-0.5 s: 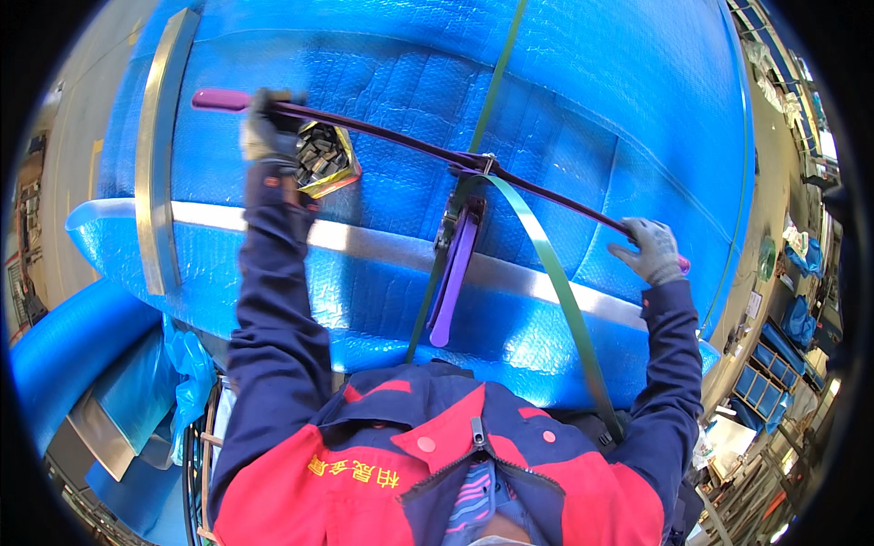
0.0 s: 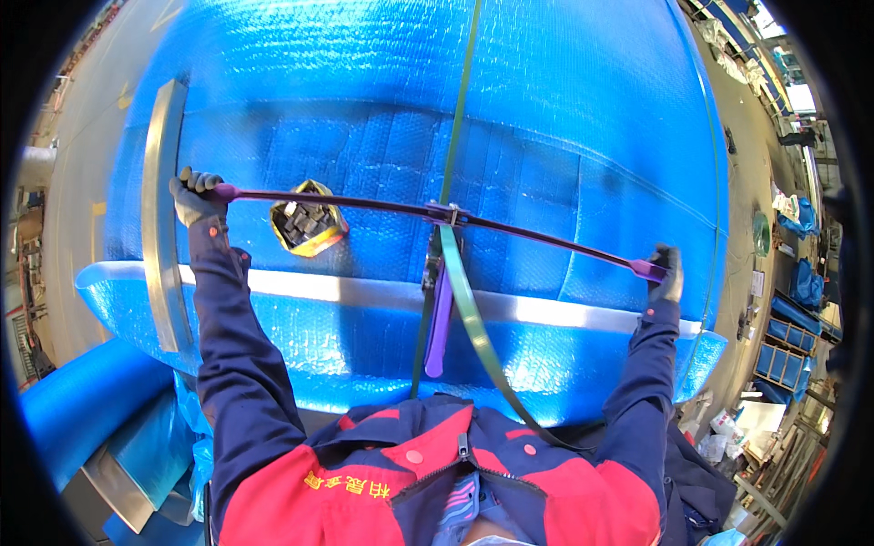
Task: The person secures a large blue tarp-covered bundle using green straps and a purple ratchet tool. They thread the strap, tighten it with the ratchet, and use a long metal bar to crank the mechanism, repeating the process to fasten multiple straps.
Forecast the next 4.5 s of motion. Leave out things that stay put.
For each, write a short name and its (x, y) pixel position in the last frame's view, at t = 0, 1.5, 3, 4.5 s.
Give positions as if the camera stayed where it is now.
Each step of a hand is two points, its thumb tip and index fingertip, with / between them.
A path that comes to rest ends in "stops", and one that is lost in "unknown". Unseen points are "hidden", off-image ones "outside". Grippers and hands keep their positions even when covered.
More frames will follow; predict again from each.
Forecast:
purple long-handled strap crimper: (445, 214) (448, 206) (429, 250) (168, 147)
left hand: (165, 172)/(183, 171) (197, 153)/(209, 154) (220, 51)/(235, 31) (218, 313)/(219, 301)
right hand: (681, 246)/(663, 244) (637, 250)/(649, 228) (673, 154)/(687, 117) (441, 292)/(465, 281)

